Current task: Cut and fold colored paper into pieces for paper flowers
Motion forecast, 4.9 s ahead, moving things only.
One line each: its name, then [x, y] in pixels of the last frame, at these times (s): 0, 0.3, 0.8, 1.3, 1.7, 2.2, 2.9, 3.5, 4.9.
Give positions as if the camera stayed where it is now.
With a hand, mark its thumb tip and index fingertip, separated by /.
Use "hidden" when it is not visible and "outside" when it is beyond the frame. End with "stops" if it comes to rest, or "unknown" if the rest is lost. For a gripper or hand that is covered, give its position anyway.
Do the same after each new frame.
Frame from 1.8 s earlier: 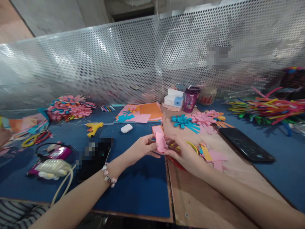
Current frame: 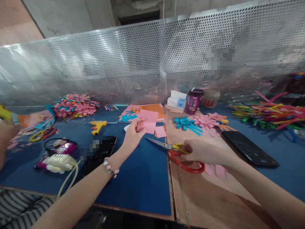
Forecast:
creased pink paper sheet: [148, 122] [142, 116] [144, 117] [143, 117] [142, 119] [142, 115] [150, 119] [151, 119] [148, 125]
red and yellow scissors: [177, 153] [182, 141] [179, 135] [183, 127] [186, 125] [186, 136] [179, 143] stops
left hand: [146, 129]/[145, 120] [142, 125]/[136, 114] [143, 125]/[139, 116] [142, 124]/[136, 112] [140, 121]/[137, 115] [137, 119]/[133, 113] [143, 122]/[141, 113] [146, 124]/[143, 114] [151, 128]/[153, 137]
right hand: [182, 156]/[188, 155] [183, 142]/[177, 140] [181, 136]/[179, 133] [183, 130]/[184, 138] [188, 128]/[176, 131] [184, 142]/[179, 133] [178, 145]/[173, 140] [178, 145]/[172, 140] [178, 147]/[170, 143]

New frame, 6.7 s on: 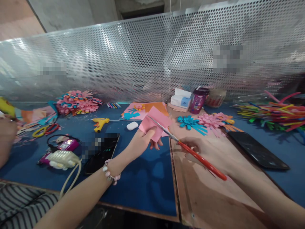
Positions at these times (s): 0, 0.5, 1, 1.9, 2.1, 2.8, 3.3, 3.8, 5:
creased pink paper sheet: [155, 124] [155, 124] [154, 124] [155, 125] [154, 125] [149, 128] [151, 131] [150, 131] [155, 136]
left hand: [156, 129]/[159, 137] [157, 128]/[160, 137] [156, 128]/[160, 138] [155, 129]/[160, 139] [155, 129]/[159, 139] [154, 130]/[157, 139] [157, 131]/[159, 140] [151, 128]/[155, 138] [154, 131]/[159, 147]

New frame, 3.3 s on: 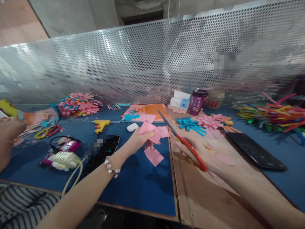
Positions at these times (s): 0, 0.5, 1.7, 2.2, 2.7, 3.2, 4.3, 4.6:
creased pink paper sheet: [151, 132] [150, 132] [154, 136] [154, 137] [154, 137] [154, 137] [136, 119] [136, 120]
red and yellow scissors: [183, 141] [184, 146] [181, 152] [180, 152] [180, 152] [179, 152] [177, 151] [184, 149]
left hand: [156, 132]/[158, 141] [151, 129]/[155, 139] [153, 132]/[159, 148] [153, 132]/[159, 149] [153, 132]/[159, 148] [153, 132]/[153, 142] [136, 116]/[138, 118] [137, 116]/[140, 118]
right hand: [177, 144]/[182, 149] [179, 143]/[186, 152] [174, 152]/[181, 158] [174, 153]/[180, 159] [175, 151]/[181, 160] [174, 153]/[182, 159] [175, 141]/[179, 144] [150, 136]/[150, 136]

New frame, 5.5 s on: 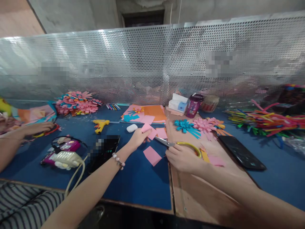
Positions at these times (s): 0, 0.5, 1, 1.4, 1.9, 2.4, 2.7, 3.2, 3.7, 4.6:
creased pink paper sheet: [150, 132] [158, 128] [148, 131] [152, 138] [148, 135] [147, 130] [147, 133] stops
small stack of pink and orange paper squares: [162, 133] [162, 133] [162, 133] [162, 133] [161, 132] [152, 128] [151, 132] [149, 132] stops
left hand: [152, 131]/[151, 136] [159, 128]/[157, 129] [148, 130]/[147, 131] [150, 133]/[150, 134] [146, 130]/[147, 130] [146, 126]/[148, 124] [146, 126]/[150, 125] [148, 131]/[149, 132] [147, 134]/[147, 136] [145, 135]/[147, 134]
right hand: [169, 159]/[172, 160] [220, 163]/[213, 160] unknown

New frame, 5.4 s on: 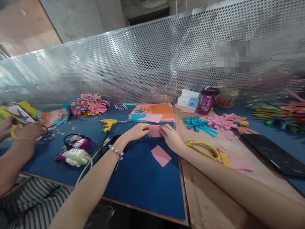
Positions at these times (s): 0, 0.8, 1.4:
small pink paper rectangle: [161, 156] [157, 139] [168, 124]
right hand: [161, 130]/[158, 130] [159, 145]/[153, 135] [169, 126]/[165, 122]

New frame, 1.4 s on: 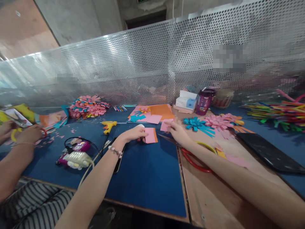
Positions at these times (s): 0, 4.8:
creased pink paper sheet: [150, 135] [152, 142]
small stack of pink and orange paper squares: [152, 135] [155, 142]
right hand: [168, 128]/[164, 123] [167, 111]/[168, 111]

